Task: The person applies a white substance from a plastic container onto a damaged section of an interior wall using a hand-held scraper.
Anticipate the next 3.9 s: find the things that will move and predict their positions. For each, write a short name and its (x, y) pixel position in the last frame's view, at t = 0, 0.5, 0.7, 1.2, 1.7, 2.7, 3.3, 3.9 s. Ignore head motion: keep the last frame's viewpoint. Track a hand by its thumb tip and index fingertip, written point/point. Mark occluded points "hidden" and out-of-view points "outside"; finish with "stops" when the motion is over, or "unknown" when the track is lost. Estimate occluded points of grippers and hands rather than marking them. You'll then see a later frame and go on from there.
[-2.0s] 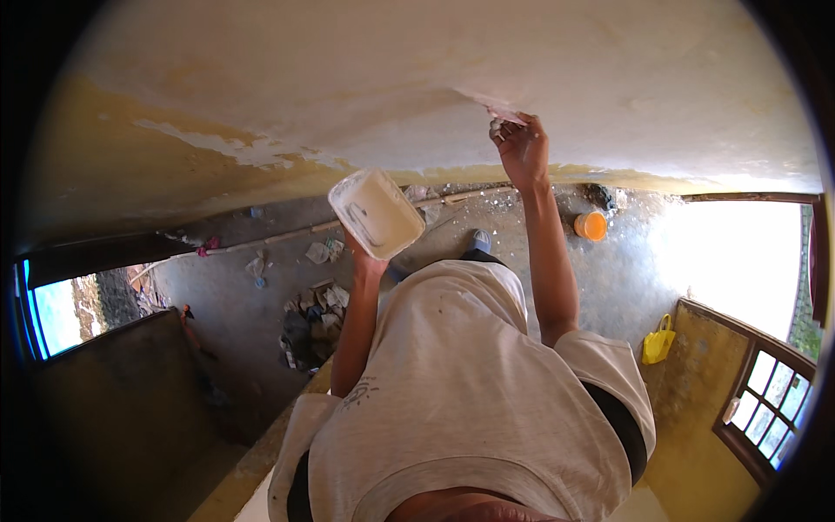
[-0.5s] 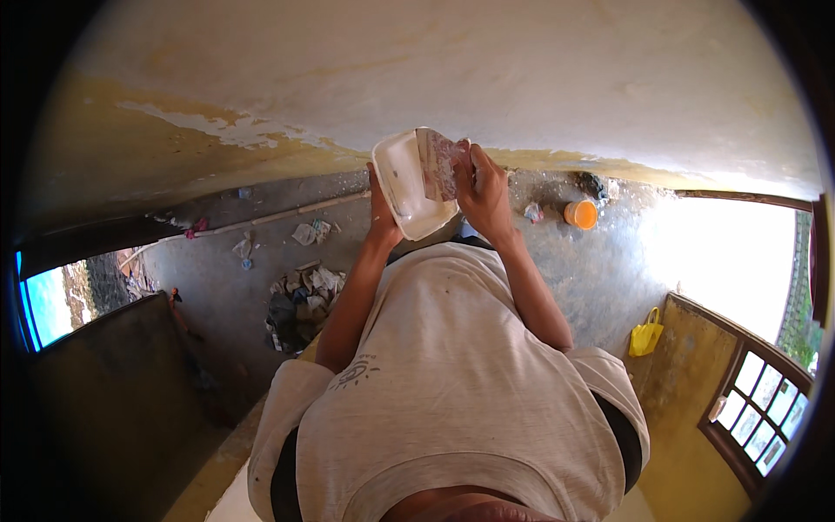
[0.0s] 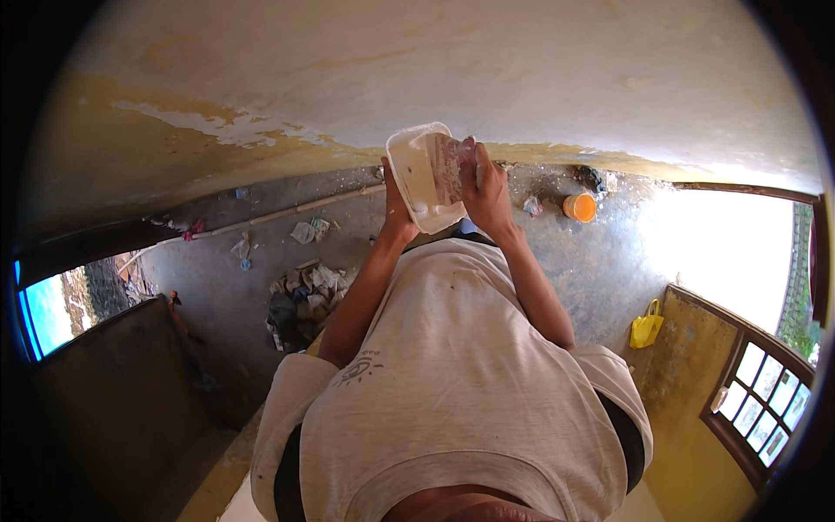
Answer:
white plastic container: (420, 179) (431, 167) (427, 169) (387, 184) (391, 183) (415, 173) (419, 165) (433, 163)
flat red scraper: (449, 168) (486, 158) (498, 157) (516, 99) (492, 135) (545, 107) (518, 128) (576, 111)
left hand: (383, 161)/(429, 152) (407, 156)/(439, 144) (397, 162)/(421, 150) (358, 184)/(379, 167) (360, 183)/(381, 166) (387, 169)/(408, 154) (392, 166)/(412, 152) (406, 157)/(426, 143)
right hand: (462, 165)/(464, 157) (509, 169)/(502, 153) (519, 165)/(508, 151) (532, 101)/(522, 99) (504, 136)/(495, 135) (558, 105)/(549, 103) (531, 135)/(523, 133) (592, 125)/(585, 122)

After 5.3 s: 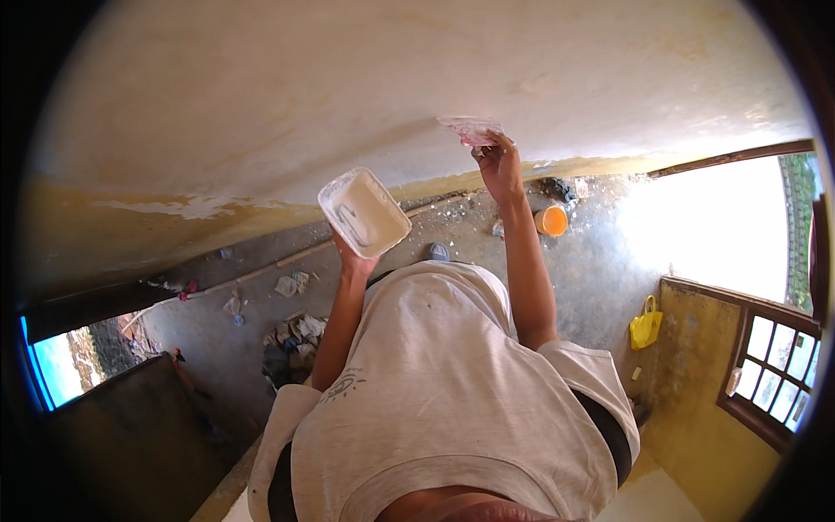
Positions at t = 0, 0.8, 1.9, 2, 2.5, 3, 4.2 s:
white plastic container: (364, 213) (362, 216) (381, 207) (386, 207) (380, 214) (330, 229) (255, 254)
flat red scraper: (472, 130) (505, 123) (476, 156) (448, 180) (407, 198) (364, 217) (355, 180)
left hand: (337, 213)/(356, 195) (336, 217)/(354, 199) (352, 200)/(375, 185) (355, 198)/(381, 185) (348, 202)/(382, 186) (306, 230)/(331, 209) (233, 263)/(246, 242)
right hand: (494, 134)/(488, 132) (526, 130)/(515, 128) (503, 169)/(497, 154) (466, 190)/(463, 172) (420, 200)/(421, 197) (382, 219)/(375, 212) (368, 183)/(359, 181)

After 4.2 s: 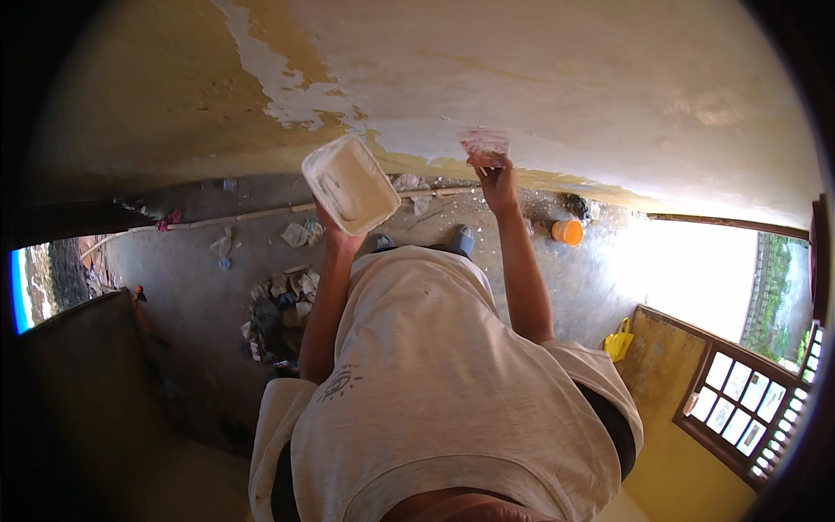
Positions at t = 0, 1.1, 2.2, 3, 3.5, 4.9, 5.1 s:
flat red scraper: (485, 146) (507, 112) (475, 137) (496, 150) (433, 105) (434, 128) (439, 121)
right hand: (499, 154)/(489, 149) (519, 130)/(510, 122) (490, 144)/(482, 141) (506, 152)/(498, 149) (426, 110)/(436, 113) (452, 129)/(443, 128) (456, 124)/(448, 123)

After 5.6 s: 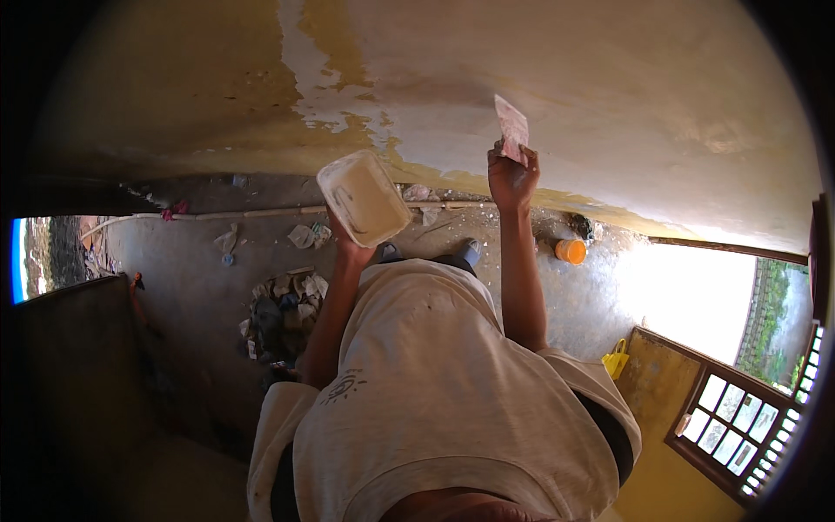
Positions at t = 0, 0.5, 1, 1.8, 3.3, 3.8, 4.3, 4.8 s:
white plastic container: (364, 198) (360, 193) (354, 195) (381, 193) (373, 222) (366, 213) (443, 191) (392, 206)
flat red scraper: (511, 128) (466, 124) (436, 153) (486, 125) (427, 157) (434, 121) (573, 128) (482, 163)
left hand: (331, 200)/(355, 182) (325, 195)/(349, 176) (321, 198)/(344, 180) (348, 191)/(372, 176) (346, 237)/(359, 211) (337, 225)/(354, 200) (414, 188)/(434, 173) (361, 217)/(380, 194)
right hand: (519, 146)/(511, 139) (478, 128)/(471, 125) (448, 156)/(442, 154) (507, 138)/(500, 132) (434, 159)/(427, 158) (453, 130)/(445, 125) (588, 146)/(587, 141) (497, 168)/(490, 166)

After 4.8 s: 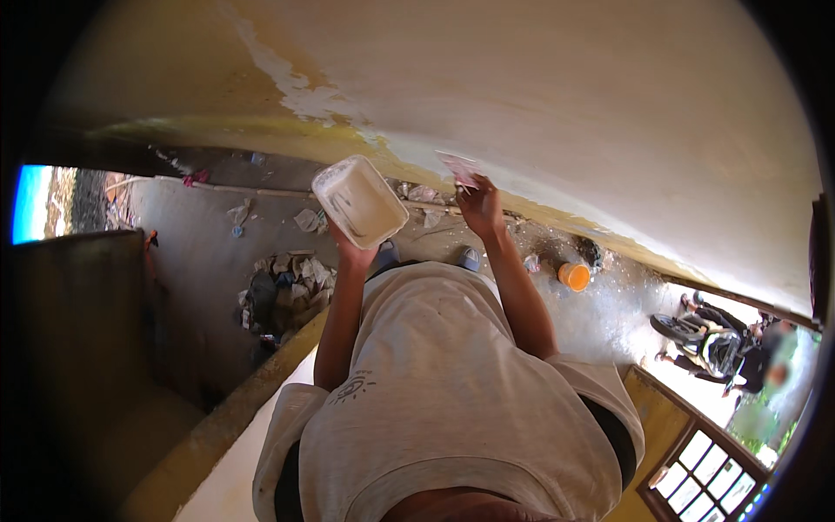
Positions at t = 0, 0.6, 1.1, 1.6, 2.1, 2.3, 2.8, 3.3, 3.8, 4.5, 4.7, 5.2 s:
white plastic container: (360, 202) (348, 222) (429, 213) (482, 223) (499, 220) (509, 216) (494, 220) (435, 247) (443, 245) (453, 243) (454, 242) (437, 235)
flat red scraper: (462, 170) (444, 139) (568, 147) (530, 217) (532, 224) (537, 222) (552, 224) (532, 176) (555, 193) (619, 181) (654, 203) (523, 181)
left hand: (328, 209)/(351, 189) (366, 241)/(330, 214) (396, 219)/(416, 197) (455, 207)/(487, 192) (469, 202)/(507, 191) (489, 200)/(517, 190) (470, 211)/(494, 196) (408, 256)/(422, 235) (416, 255)/(433, 233) (424, 245)/(444, 226) (425, 248)/(442, 225) (407, 245)/(424, 221)
right hand: (477, 176)/(470, 173) (461, 143)/(449, 138) (581, 163)/(573, 155) (547, 227)/(543, 218) (541, 213)/(541, 207) (551, 213)/(549, 204) (573, 227)/(560, 212) (543, 181)/(537, 178) (566, 203)/(557, 195) (632, 190)/(622, 180) (657, 225)/(654, 214) (535, 183)/(529, 179)

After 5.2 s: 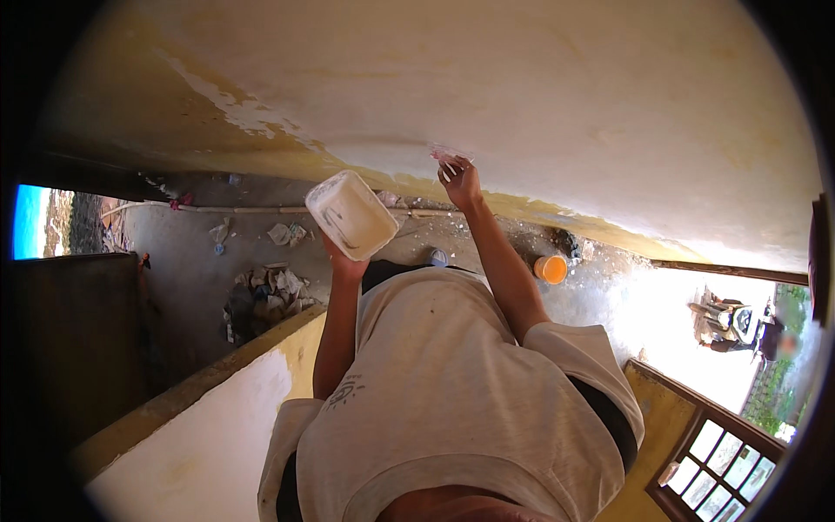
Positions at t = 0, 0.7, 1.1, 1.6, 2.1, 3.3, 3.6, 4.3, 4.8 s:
white plastic container: (352, 215) (358, 211) (308, 230) (312, 193) (294, 184) (308, 191) (305, 197) (310, 195) (315, 194)
flat red scraper: (445, 158) (465, 144) (425, 149) (349, 152) (289, 178) (415, 169) (429, 141) (420, 143) (443, 166)
left hand: (322, 226)/(340, 205) (329, 215)/(349, 195) (337, 246)/(290, 227) (279, 191)/(306, 174) (265, 177)/(299, 162) (281, 198)/(302, 182) (276, 205)/(297, 189) unknown
right hand: (459, 158)/(452, 155) (486, 156)/(476, 152) (441, 149)/(435, 151) (369, 158)/(365, 150) (301, 165)/(301, 161) (426, 174)/(422, 173) (445, 147)/(441, 145) (433, 151)/(430, 148) (456, 173)/(451, 169)

